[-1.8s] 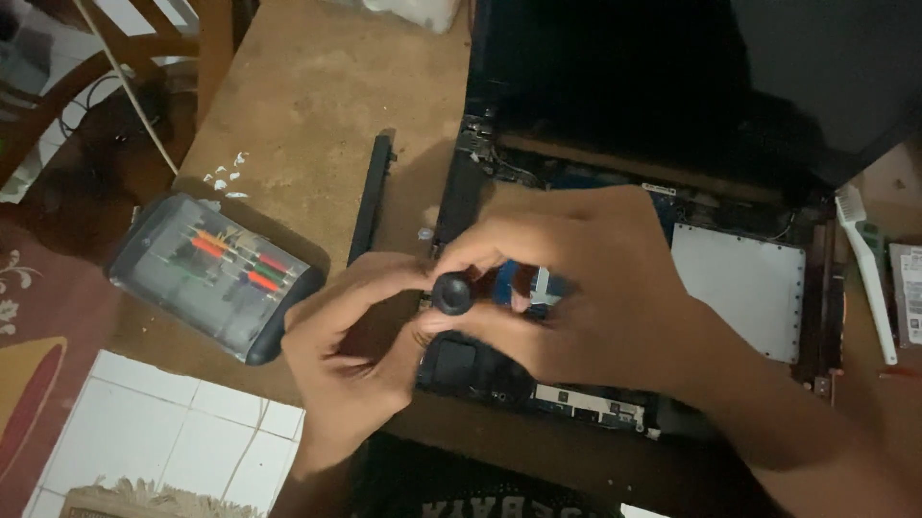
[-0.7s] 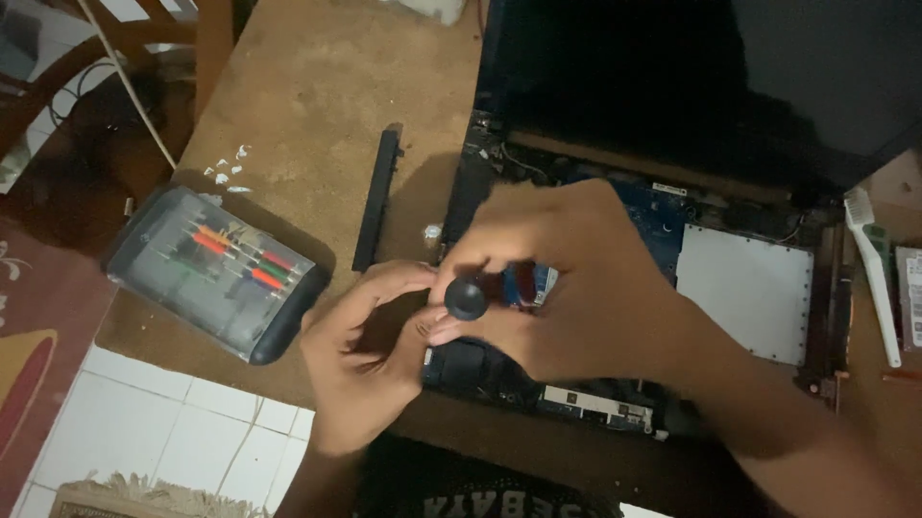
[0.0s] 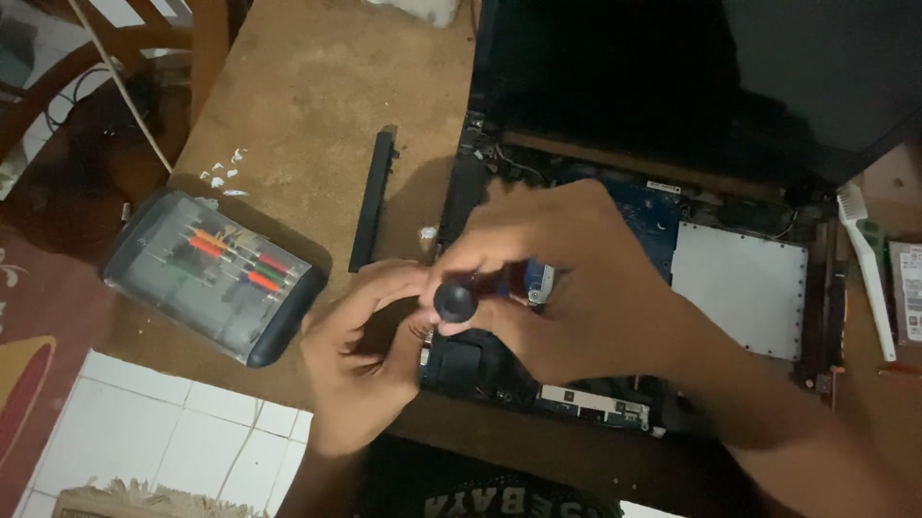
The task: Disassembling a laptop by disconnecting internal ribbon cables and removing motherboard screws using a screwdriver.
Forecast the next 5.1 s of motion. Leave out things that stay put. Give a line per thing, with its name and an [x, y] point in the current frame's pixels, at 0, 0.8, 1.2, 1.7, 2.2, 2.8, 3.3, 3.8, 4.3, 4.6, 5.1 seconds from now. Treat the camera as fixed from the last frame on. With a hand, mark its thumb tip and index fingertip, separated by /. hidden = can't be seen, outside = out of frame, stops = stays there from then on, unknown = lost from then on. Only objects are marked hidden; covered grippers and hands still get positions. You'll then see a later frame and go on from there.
blue and white precision screwdriver: [454, 301] [445, 278] [632, 176] [826, 180] [823, 173] [793, 171] [763, 168] [814, 161] [810, 164] [801, 160] [781, 163]
left hand: [434, 308]/[436, 284] [447, 302]/[430, 279] [473, 311]/[457, 256] [510, 327]/[470, 238] [498, 312]/[459, 236] [499, 312]/[459, 233] [722, 237]/[735, 142] [808, 168]/[832, 137] [797, 178]/[831, 123] [814, 174]/[838, 133] [802, 212]/[823, 115]
right hand: [422, 305]/[426, 308] [418, 299]/[436, 291] [612, 197]/[611, 161] [831, 157]/[828, 159] [833, 171]/[827, 159] [721, 167]/[793, 152] [712, 187]/[731, 183] [739, 199]/[788, 137] [779, 182]/[762, 176] [753, 184]/[761, 160] [731, 173]/[761, 172]

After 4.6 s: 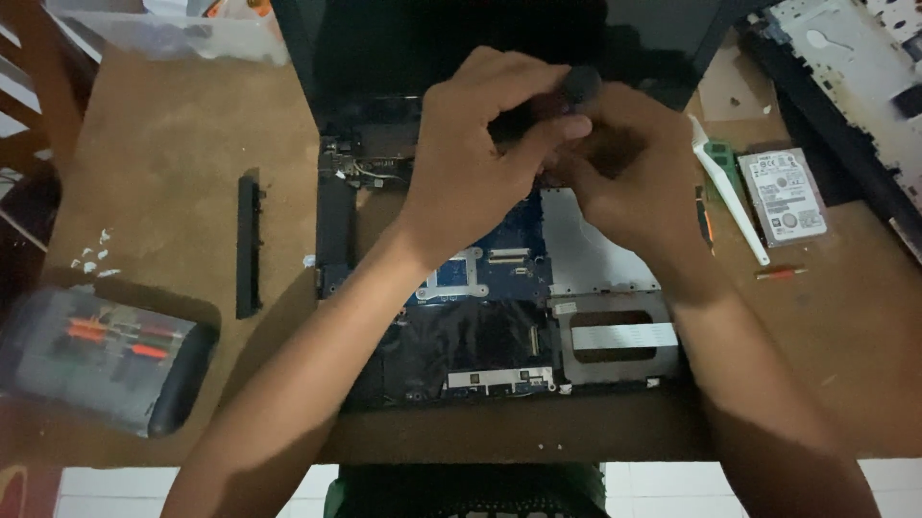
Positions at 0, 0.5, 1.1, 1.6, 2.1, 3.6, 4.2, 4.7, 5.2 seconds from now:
blue and white precision screwdriver: [568, 115] [572, 119] [585, 111] [591, 103] [584, 111] [595, 113] [577, 104] [558, 103] [774, 240]
left hand: [575, 125]/[581, 85] [565, 162]/[556, 73] [419, 321]/[382, 242] [418, 325]/[381, 254] [417, 329]/[381, 254] [413, 338]/[381, 259] [363, 361]/[340, 320] [360, 376]/[325, 319] [365, 376]/[335, 320]
right hand: [546, 146]/[542, 123] [531, 140]/[558, 132] [538, 143]/[543, 129] [541, 142]/[554, 112] [551, 151]/[563, 117] [552, 141]/[567, 139] [557, 140]/[562, 116] [534, 147]/[547, 126] [754, 276]/[768, 252]

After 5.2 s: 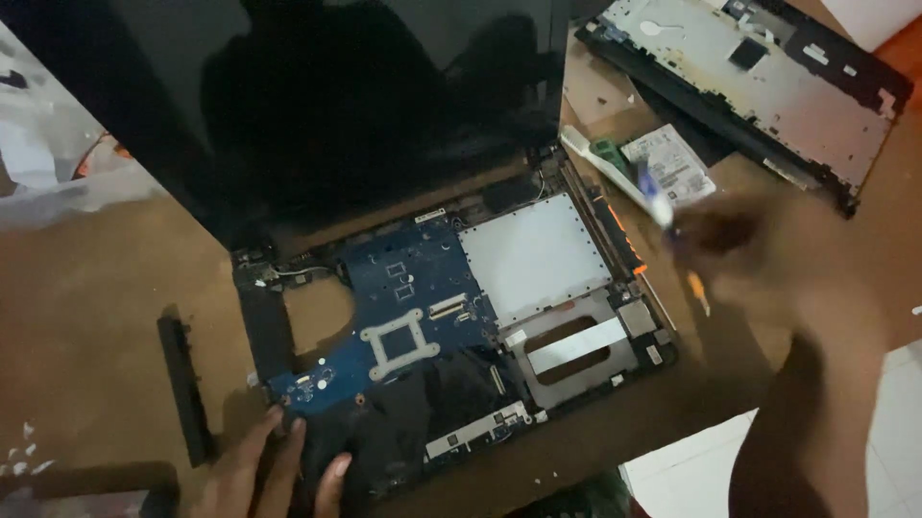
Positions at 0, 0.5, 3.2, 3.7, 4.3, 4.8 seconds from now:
blue and white precision screwdriver: [664, 219] [649, 247] [674, 225] stops
left hand: [348, 469]/[301, 422] [348, 479]/[295, 414] [469, 482]/[389, 383] [471, 486]/[450, 445] [490, 448]/[491, 436] [507, 445]/[534, 394]
right hand: [662, 254]/[668, 227] [659, 274]/[660, 261] unknown

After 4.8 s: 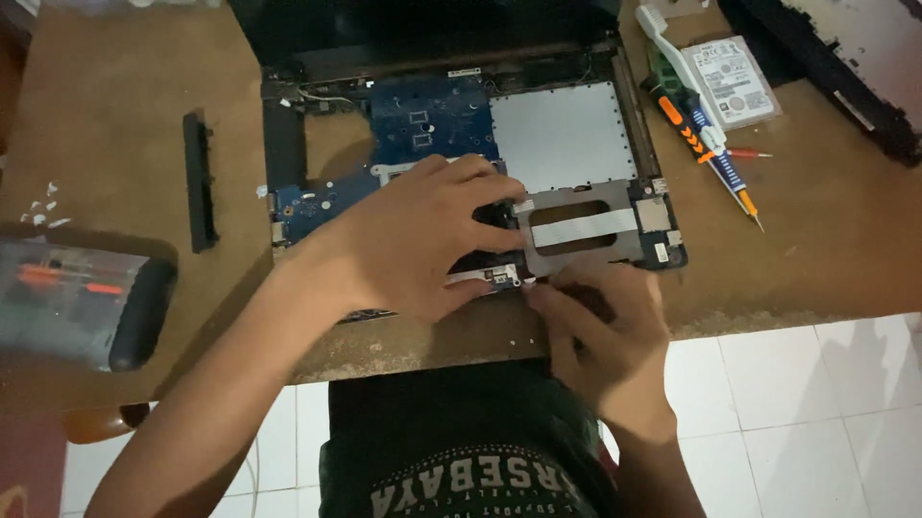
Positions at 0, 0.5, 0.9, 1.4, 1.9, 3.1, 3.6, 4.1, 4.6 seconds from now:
left hand: [486, 290]/[524, 250] [475, 302]/[463, 285] [462, 304]/[457, 297] [460, 302]/[463, 293] [470, 299]/[470, 293] [486, 295]/[486, 289] [468, 288]/[475, 304] [482, 300]/[483, 297] [480, 293]/[472, 290]
right hand: [542, 297]/[540, 302] [530, 294]/[514, 275] [524, 299]/[513, 285] [521, 279]/[522, 281] [516, 291]/[517, 285] [528, 272]/[518, 289] [517, 295]/[506, 293] [502, 296]/[503, 287] [505, 288]/[502, 282]

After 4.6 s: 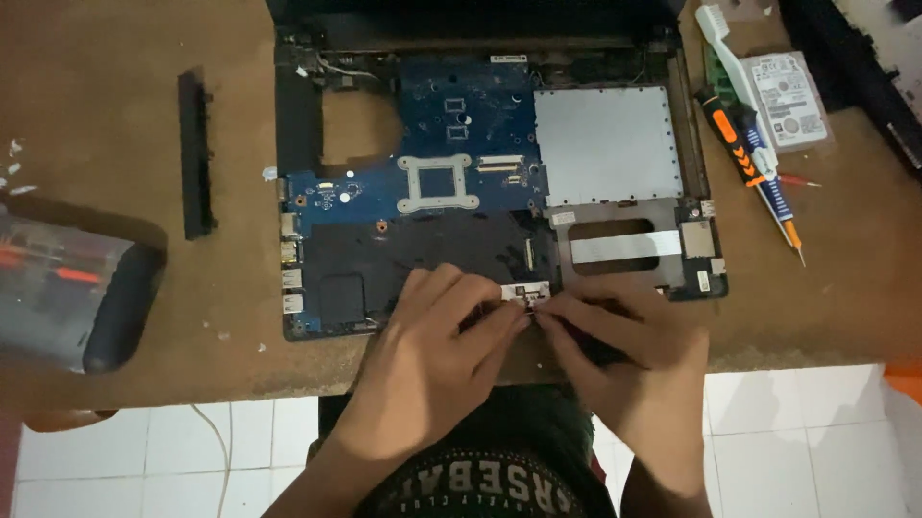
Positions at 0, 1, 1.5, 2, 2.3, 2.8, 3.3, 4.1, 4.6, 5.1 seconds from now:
white ribbon cable with blue tip: [625, 246] [625, 246] [625, 246] [625, 246] [625, 246] [625, 246] [625, 246] [610, 241] [631, 250] [640, 230]
left hand: [521, 317]/[511, 314] [522, 320]/[517, 283] [516, 309]/[516, 280] [521, 323]/[500, 265] [426, 252]/[338, 150] [316, 336]/[275, 176] [342, 352]/[307, 162] [476, 327]/[411, 182] [471, 322]/[412, 202] [498, 265]/[555, 217]
right hand: [546, 313]/[545, 306] [549, 312]/[549, 302] [544, 306]/[550, 306] [574, 310]/[591, 288] [584, 311]/[597, 296] [583, 307]/[598, 292] [613, 295]/[614, 288] [635, 240]/[617, 221] [655, 275]/[663, 234] [637, 237]/[621, 217]

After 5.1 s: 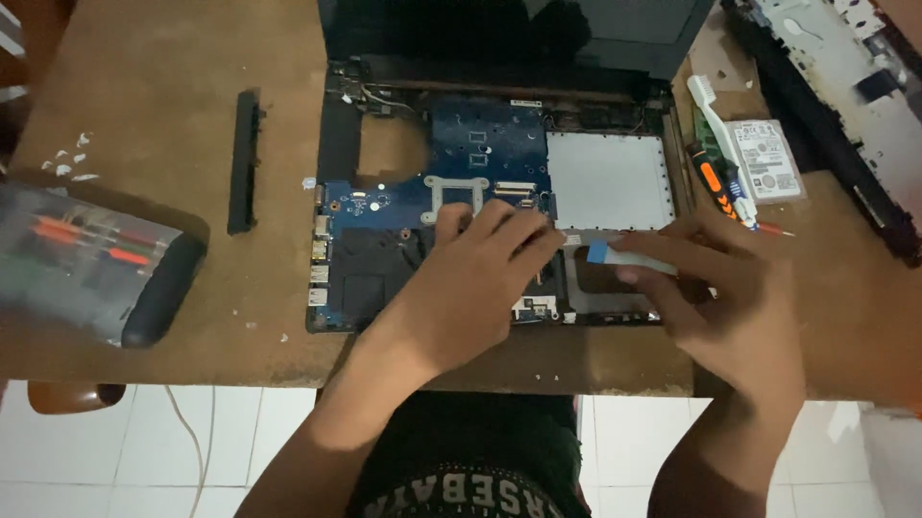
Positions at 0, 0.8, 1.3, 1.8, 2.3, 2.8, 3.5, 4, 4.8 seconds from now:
white ribbon cable with blue tip: [632, 259] [578, 270] [572, 270] [563, 273] [591, 273] [562, 271] [560, 274] [579, 271] [567, 266]
left hand: [505, 282]/[559, 242] [524, 289]/[533, 265] [528, 291]/[536, 261] [533, 287]/[536, 267] [534, 290]/[539, 260] [535, 290]/[537, 263] [530, 290]/[537, 262] [532, 285]/[539, 251] [528, 273]/[534, 250]
right hand: [630, 265]/[617, 245] [570, 277]/[559, 257] [569, 275]/[561, 254] [564, 273]/[562, 270] [589, 279]/[579, 267] [581, 279]/[571, 271] [569, 285]/[559, 274] [567, 284]/[563, 258] [569, 280]/[552, 254]

